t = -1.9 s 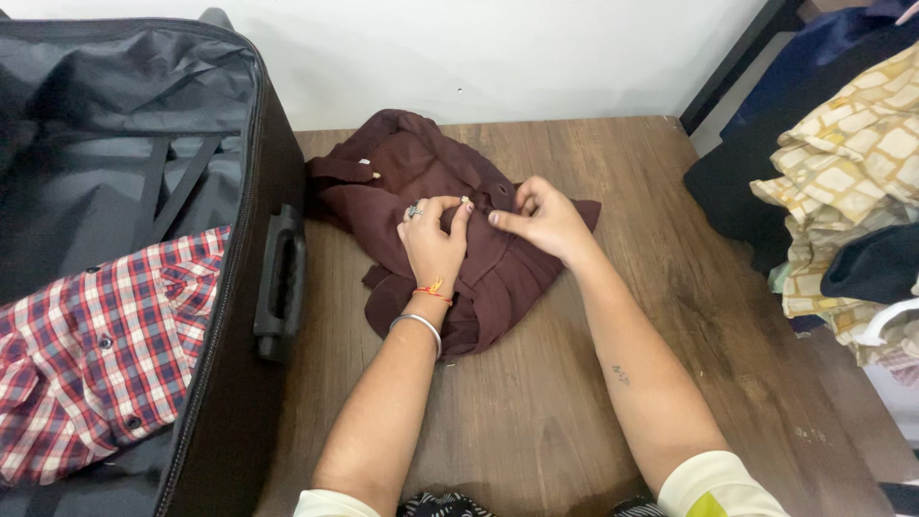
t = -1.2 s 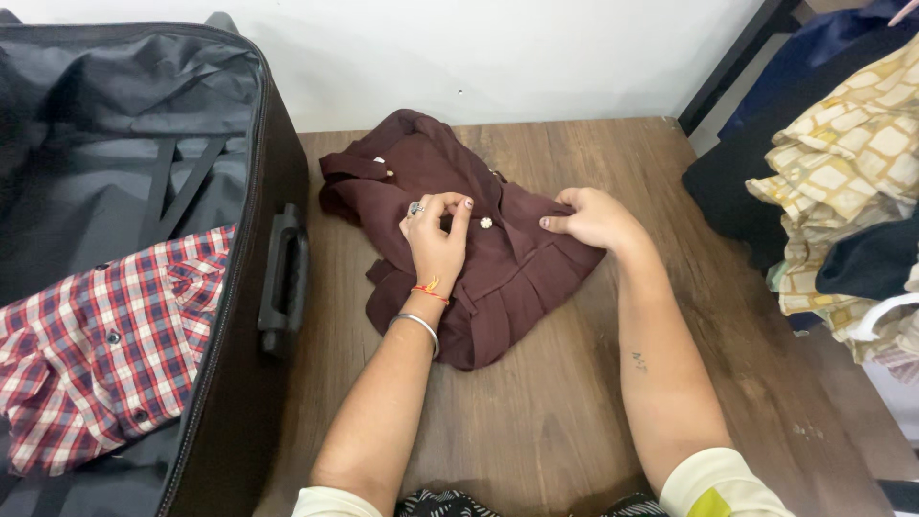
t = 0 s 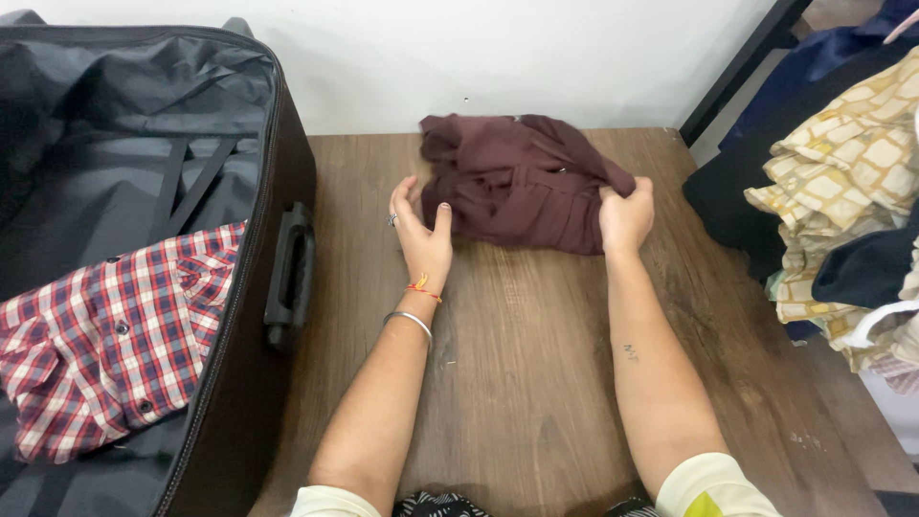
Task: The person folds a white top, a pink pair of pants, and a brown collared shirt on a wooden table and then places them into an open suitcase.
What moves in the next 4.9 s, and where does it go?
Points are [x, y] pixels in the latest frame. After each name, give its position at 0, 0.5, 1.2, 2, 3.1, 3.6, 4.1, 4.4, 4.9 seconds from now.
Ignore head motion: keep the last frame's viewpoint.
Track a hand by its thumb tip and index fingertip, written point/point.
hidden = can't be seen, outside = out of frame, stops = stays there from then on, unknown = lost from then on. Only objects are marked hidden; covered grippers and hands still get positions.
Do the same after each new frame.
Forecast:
maroon-brown collared garment: [520, 184] [528, 190] [517, 245] [487, 256] [564, 210] [555, 209] [526, 256] [524, 278] [565, 277]
left hand: [444, 206]/[411, 178] [415, 194]/[415, 180] [430, 198]/[442, 177] [405, 222]/[418, 193] [462, 225]/[447, 202] [450, 225]/[431, 210] [440, 211]/[421, 174] [437, 223]/[425, 186] [459, 228]/[463, 216]
right hand: [602, 186]/[620, 180] [533, 267]/[523, 242] [548, 194]/[567, 167] [525, 239]/[529, 225] [558, 199]/[573, 196] [518, 255]/[508, 253] [531, 261]/[545, 210] [612, 186]/[583, 166] [533, 226]/[553, 221]

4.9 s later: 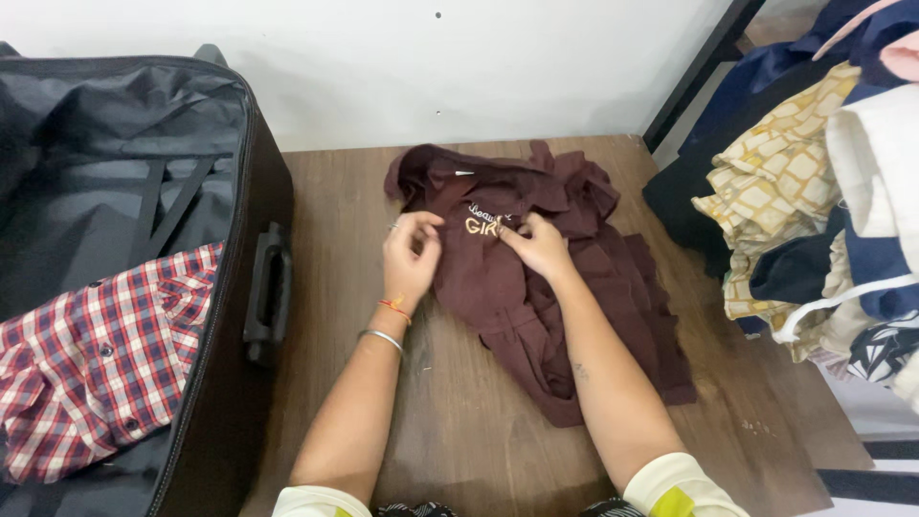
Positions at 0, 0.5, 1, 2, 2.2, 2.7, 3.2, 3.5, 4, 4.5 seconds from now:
maroon-brown collared garment: [534, 280] [517, 271] [538, 275] [474, 304] [471, 309] [508, 193] [466, 233] [458, 234] [459, 222] [470, 218]
left hand: [429, 238]/[433, 226] [480, 272]/[463, 243] [472, 268]/[476, 200] [440, 232]/[396, 177] [463, 242]/[443, 199] [388, 145]/[376, 143] [431, 260]/[386, 257] [421, 249]/[403, 251] [404, 227]/[400, 216] [486, 267]/[486, 256]
right hand: [504, 232]/[524, 226] [499, 245]/[482, 224] [494, 236]/[501, 214] [510, 231]/[525, 210] [481, 239]/[509, 251] [610, 114]/[631, 110] [584, 255]/[582, 253] [547, 259]/[543, 234] [542, 225]/[541, 215] [491, 262]/[503, 224]

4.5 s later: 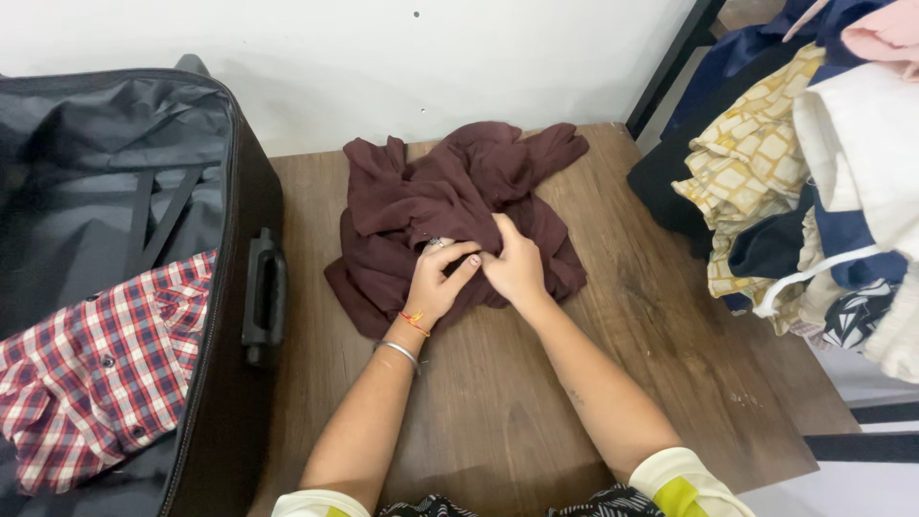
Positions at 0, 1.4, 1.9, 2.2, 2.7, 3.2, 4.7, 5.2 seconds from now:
maroon-brown collared garment: [457, 213] outside outside outside [844, 77] stops
red plaid shirt: [101, 371] [101, 371] [101, 371] [101, 371] [101, 371] [101, 371] hidden [560, 226]
left hand: [474, 260]/[474, 249] outside outside [917, 201]/outside [526, 191]/[515, 179] [215, 178]/[214, 176] unknown

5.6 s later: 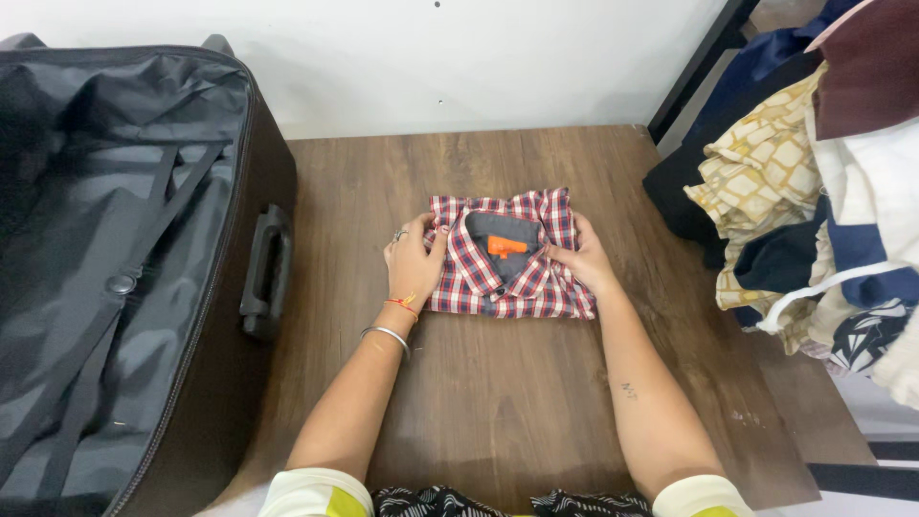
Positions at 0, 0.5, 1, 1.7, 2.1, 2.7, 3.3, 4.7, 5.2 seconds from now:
red plaid shirt: [508, 258] [481, 268] [481, 262] [492, 292] [509, 261] [473, 318] [480, 327] [456, 302] [458, 297]
left hand: [444, 228]/[429, 214] [439, 279]/[421, 237] [429, 232]/[414, 220] [411, 245]/[439, 237] [412, 222]/[425, 187] [422, 286]/[413, 295] [455, 262]/[451, 243] [451, 230]/[458, 218] [459, 237]/[455, 229]
right hand: [548, 250]/[562, 211] [526, 249]/[536, 223] [532, 282]/[519, 254] [558, 275]/[539, 260] [597, 189]/[586, 199] [578, 224]/[572, 206] [481, 277]/[483, 232] [474, 228]/[472, 215] [472, 236]/[468, 224]

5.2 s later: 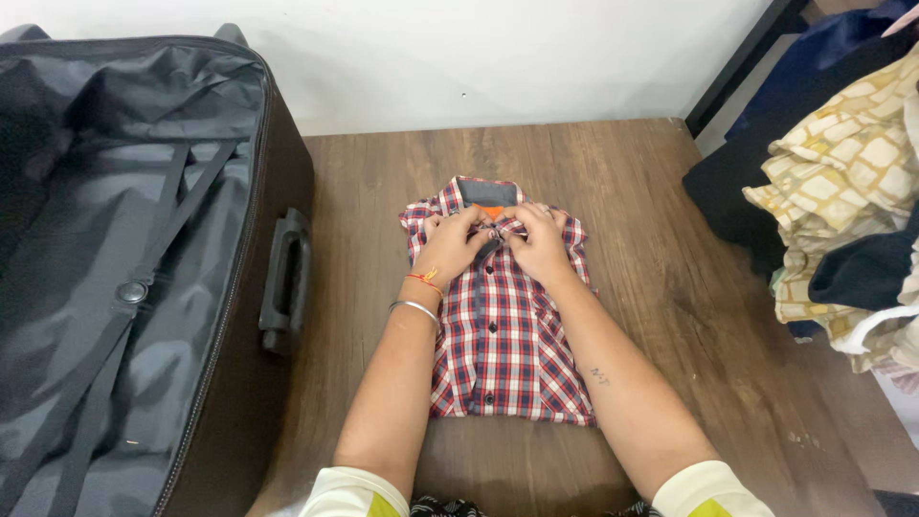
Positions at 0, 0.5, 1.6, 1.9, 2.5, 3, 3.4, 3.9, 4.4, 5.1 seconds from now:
red plaid shirt: [497, 304] [499, 307] [498, 306] [497, 299] [500, 272] stops
left hand: [491, 235]/[487, 227] [490, 229]/[490, 221] [474, 231]/[474, 226] [483, 265]/[486, 243] [479, 250]/[483, 230] [479, 244]/[483, 228] [486, 241]/[485, 236] stops
right hand: [505, 235]/[502, 222] [504, 233]/[506, 223] [515, 214]/[519, 202] [513, 210]/[517, 198] [505, 234]/[482, 212] [500, 226]/[491, 220] [500, 238]/[497, 228] [500, 228]/[500, 225] [499, 235]/[496, 229] [498, 246]/[497, 237]

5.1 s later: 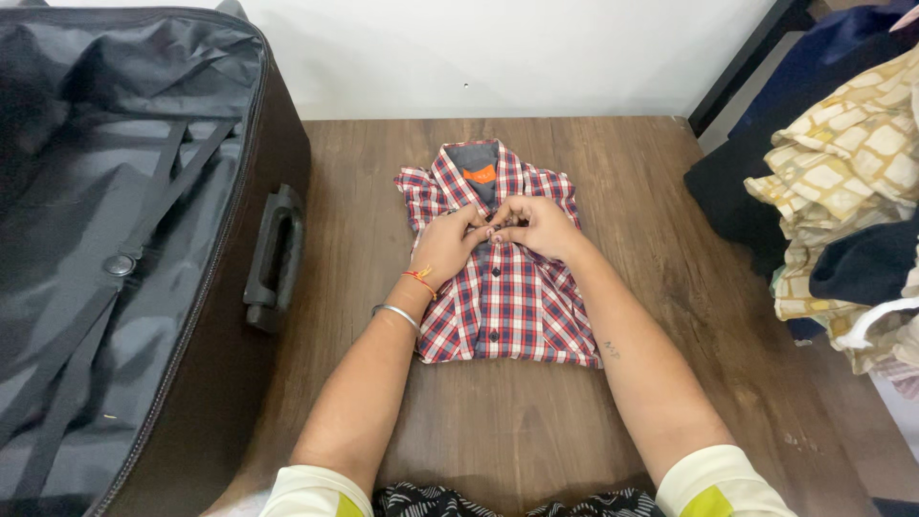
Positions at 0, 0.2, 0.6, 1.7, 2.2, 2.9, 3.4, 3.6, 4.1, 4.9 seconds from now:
red plaid shirt: [498, 258] [499, 259] [497, 257] [514, 253] [507, 216] [509, 226] stops
left hand: [488, 231]/[476, 228] [487, 227]/[475, 227] [457, 197]/[451, 211] [416, 186]/[413, 183] [479, 231]/[487, 213] [482, 230]/[488, 204] [493, 238]/[496, 228] [494, 235]/[498, 227] [493, 237]/[495, 227] [493, 246]/[493, 236]
right hand: [495, 236]/[494, 227] [496, 232]/[498, 227] [499, 223]/[504, 216] [587, 186]/[584, 163] [508, 232]/[501, 205] [509, 240]/[505, 227] [510, 231]/[513, 222] [511, 232]/[510, 222] [511, 236]/[512, 229] [508, 243]/[498, 232]

